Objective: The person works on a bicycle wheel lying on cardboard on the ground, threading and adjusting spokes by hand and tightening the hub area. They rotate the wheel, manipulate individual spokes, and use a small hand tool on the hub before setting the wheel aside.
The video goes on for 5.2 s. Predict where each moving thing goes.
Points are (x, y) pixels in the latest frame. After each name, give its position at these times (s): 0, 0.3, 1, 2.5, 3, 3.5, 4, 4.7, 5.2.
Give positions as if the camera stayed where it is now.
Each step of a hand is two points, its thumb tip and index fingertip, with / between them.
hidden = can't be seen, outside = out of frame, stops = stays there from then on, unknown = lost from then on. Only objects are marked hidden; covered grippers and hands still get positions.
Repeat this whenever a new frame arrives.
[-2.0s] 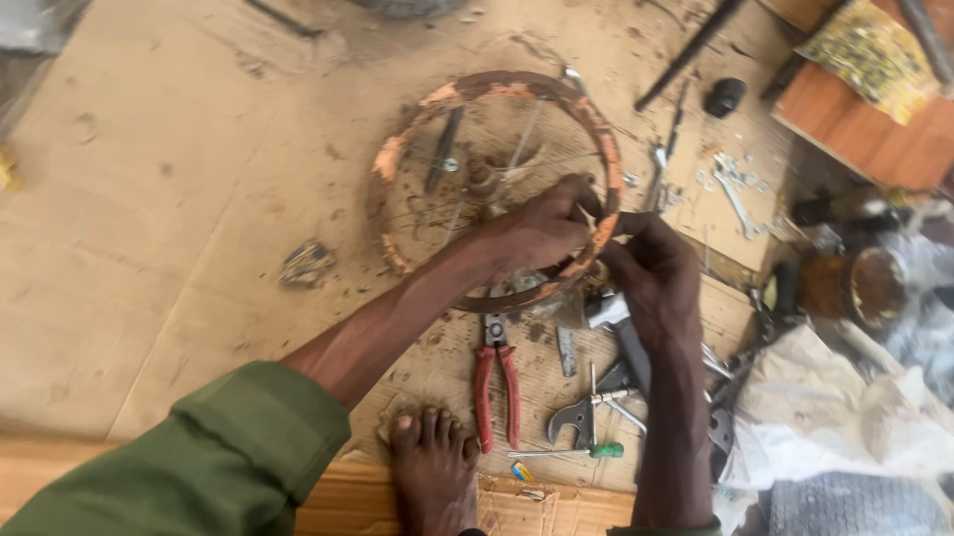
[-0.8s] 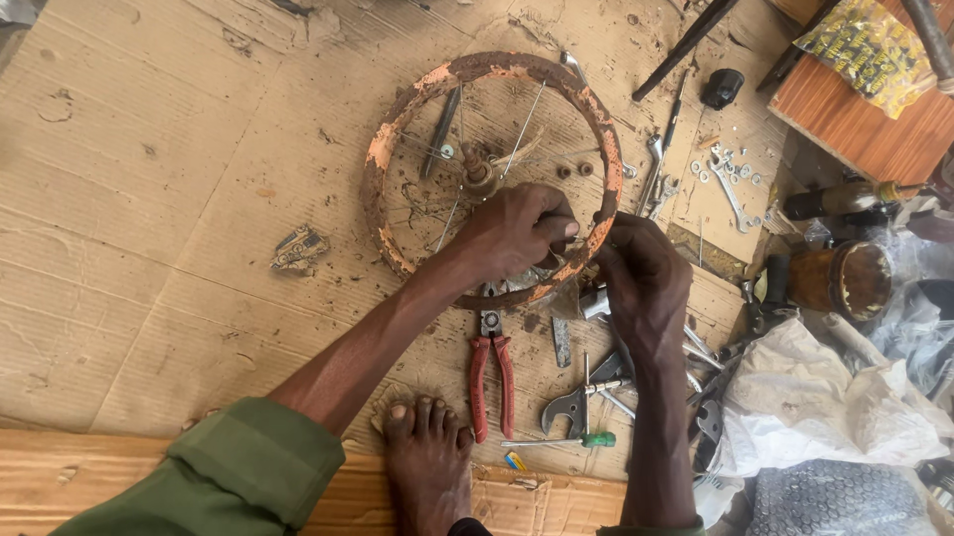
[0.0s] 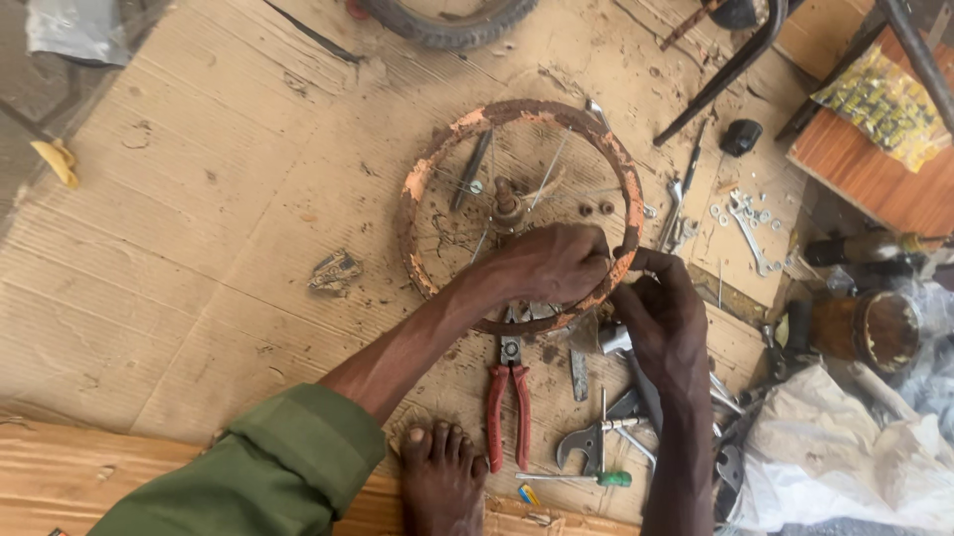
rusty orange spoked bicycle wheel: (520, 217) (521, 220) (519, 222) (516, 222) (559, 226) (542, 221) (527, 230) stops
left hand: (599, 264)/(579, 279) (595, 270)/(581, 284) (590, 256)/(579, 258) (586, 276)/(572, 284) (544, 324)/(602, 305) (537, 305)/(511, 313) (626, 267)/(617, 254) (642, 238)/(636, 201) (630, 233)/(620, 209)
right hand: (616, 285)/(619, 264) (620, 288)/(617, 272) (613, 287)/(615, 272) (615, 289)/(616, 278) (661, 240)/(661, 225) (656, 236)/(648, 231) (650, 258)/(652, 247) (647, 246)/(650, 245) (655, 244)/(653, 240)

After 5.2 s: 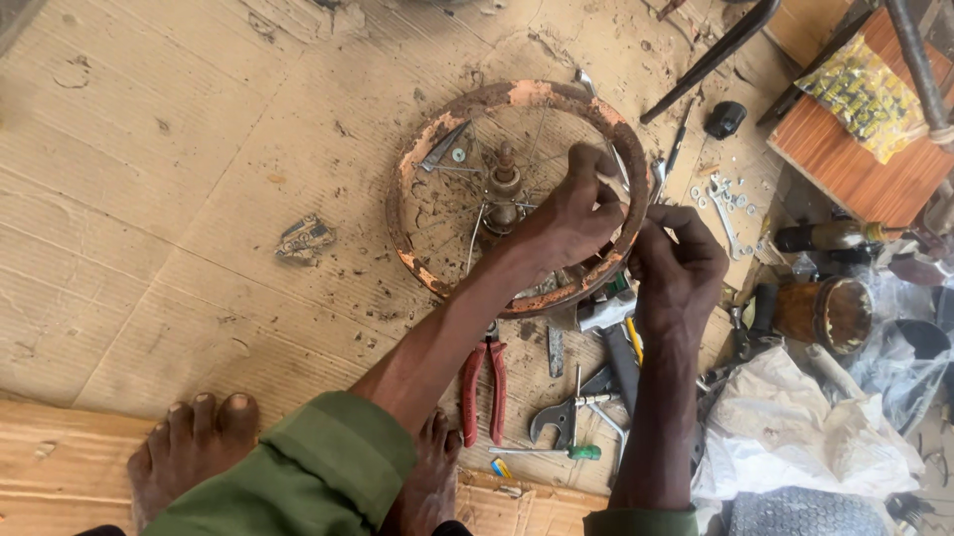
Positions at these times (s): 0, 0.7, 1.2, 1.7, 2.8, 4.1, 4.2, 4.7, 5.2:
rusty orange spoked bicycle wheel: (519, 199) (502, 199) (505, 191) (490, 198) (475, 186) (479, 162) (480, 159) (473, 169) (487, 163)
left hand: (618, 210)/(608, 185) (598, 239)/(590, 243) (526, 290)/(520, 281) (508, 306)/(489, 295) (490, 303)/(474, 290) (506, 243)/(489, 236) (508, 241)/(488, 240) (514, 265)/(492, 256) (499, 237)/(482, 245)
right hand: (644, 222)/(641, 218) (614, 245)/(602, 228) (618, 221)/(609, 211) (607, 207)/(596, 200) (593, 199)/(583, 177) (596, 165)/(584, 148) (593, 165)/(585, 152) (584, 171)/(579, 150) (599, 179)/(594, 161)

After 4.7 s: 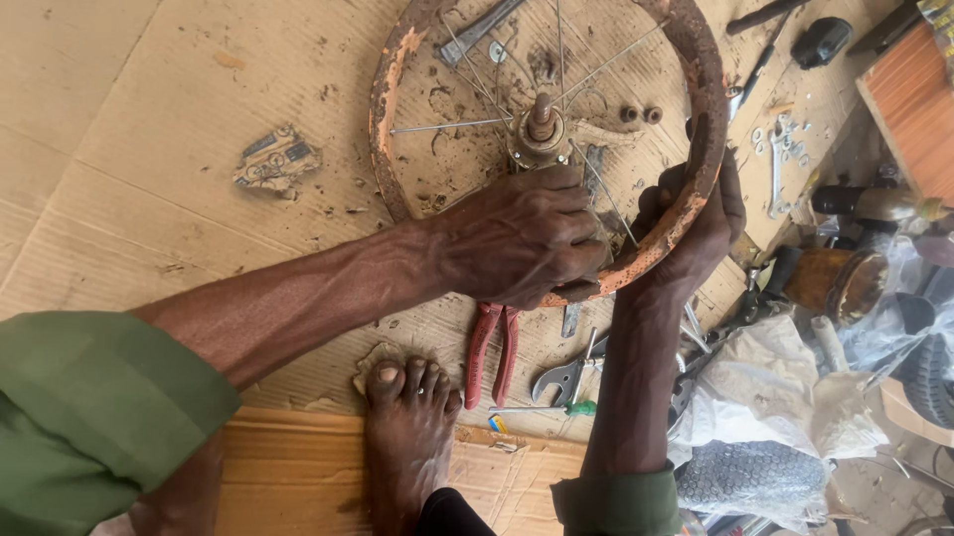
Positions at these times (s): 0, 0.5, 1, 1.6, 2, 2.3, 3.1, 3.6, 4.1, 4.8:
rusty orange spoked bicycle wheel: (549, 134) (566, 124) (541, 144) (552, 140) (555, 161) (560, 172) (566, 179) (560, 186) (543, 181) (549, 201)
left hand: (591, 284)/(562, 264) (580, 246)/(553, 251) (572, 267)/(526, 263) (606, 246)/(587, 237) (608, 259)/(599, 236) (664, 255)/(656, 239) (618, 213)/(632, 208) (579, 216)/(573, 210) (550, 197)/(557, 193) (602, 262)/(570, 230)
right hand: (703, 163)/(700, 128) (705, 165)/(700, 134) (698, 176)/(691, 139) (648, 240)/(627, 219) (636, 242)/(637, 229) (691, 235)/(665, 235) (687, 235)/(694, 217) (646, 235)/(668, 242) (633, 213)/(648, 240) (739, 294)/(715, 298)

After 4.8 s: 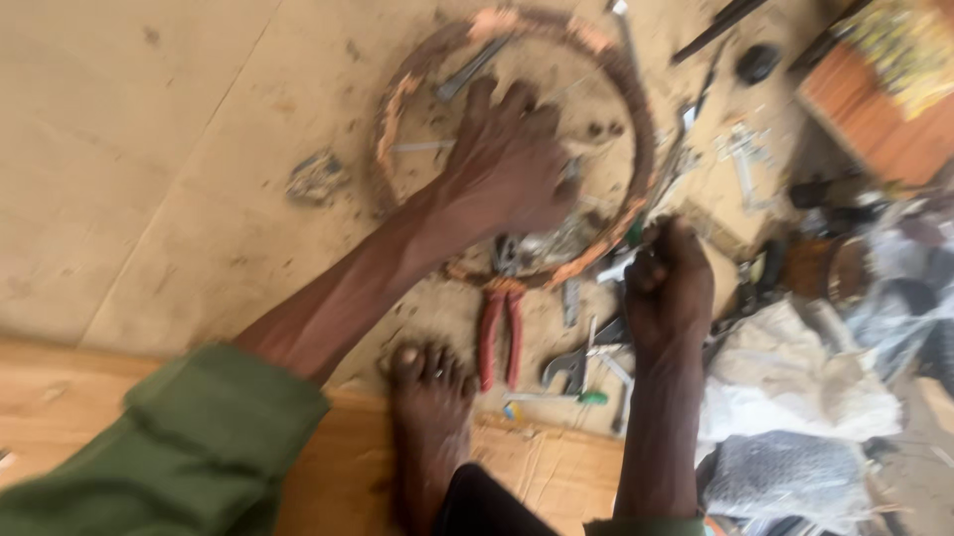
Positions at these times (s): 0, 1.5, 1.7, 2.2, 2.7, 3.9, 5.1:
rusty orange spoked bicycle wheel: (514, 149) (512, 145) (509, 137) (502, 130) (500, 128) (501, 123) (508, 123)
left hand: (558, 189)/(534, 171) (606, 182)/(605, 173) (610, 161)/(621, 135) (616, 168)/(601, 165) (619, 163)/(625, 99) (619, 143)/(605, 110) (606, 156)/(603, 106)
right hand: (679, 219)/(661, 225) (664, 200)/(669, 188) (657, 171)/(658, 161) (639, 147)/(635, 135) (640, 149)/(640, 138) (634, 151)/(642, 145) (637, 152)/(640, 135)

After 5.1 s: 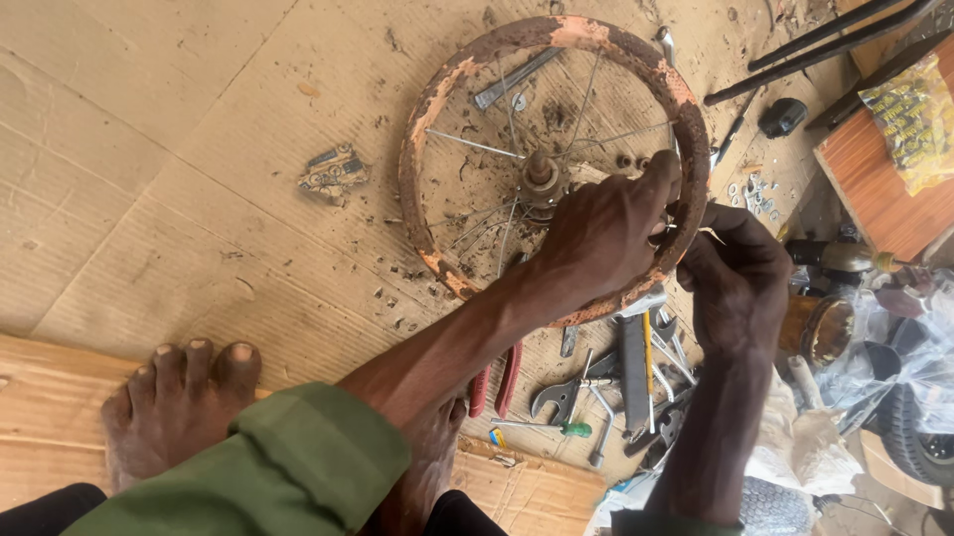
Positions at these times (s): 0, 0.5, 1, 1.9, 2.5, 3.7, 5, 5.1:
rusty orange spoked bicycle wheel: (555, 171) (562, 187) (563, 197) (562, 206) (562, 205) (561, 211) (595, 204) (592, 202)
left hand: (651, 225)/(660, 175) (669, 244)/(652, 247) (674, 240)/(643, 250) (625, 249)/(642, 249) (647, 254)/(649, 247) (661, 248)/(682, 226) (653, 284)/(667, 266) (655, 279)/(672, 262)
right hand: (687, 230)/(694, 213) (697, 255)/(704, 234) (698, 258)/(701, 238) (696, 270)/(696, 256) (687, 274)/(690, 253) (681, 278)/(682, 260) (684, 301)/(683, 305) (684, 296)/(681, 308)

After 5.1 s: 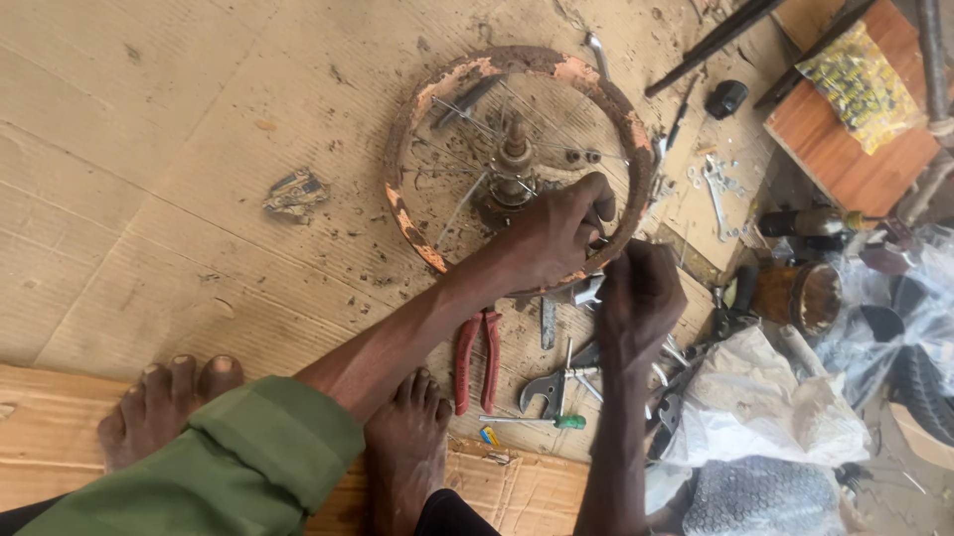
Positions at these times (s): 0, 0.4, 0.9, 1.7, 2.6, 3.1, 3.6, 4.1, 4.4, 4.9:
rusty orange spoked bicycle wheel: (519, 173) (518, 168) (519, 170) (519, 170) (517, 175) (518, 172) (511, 165) (511, 164) (523, 153) (525, 177)
left hand: (589, 236)/(601, 218) (588, 230)/(598, 206) (583, 224)/(598, 211) (587, 225)/(602, 214) (600, 238)/(599, 230) (584, 233)/(601, 226) (581, 220)/(595, 214) (594, 229)/(597, 222) (616, 191)/(626, 184) (614, 231)/(615, 229)
right hand: (616, 246)/(615, 258) (617, 250)/(616, 246) (618, 248)/(617, 254) (615, 250)/(614, 247) (640, 339)/(623, 310) (599, 328)/(599, 307) (630, 284)/(658, 250) (618, 291)/(654, 258) (629, 272)/(647, 245) (511, 247)/(525, 234)

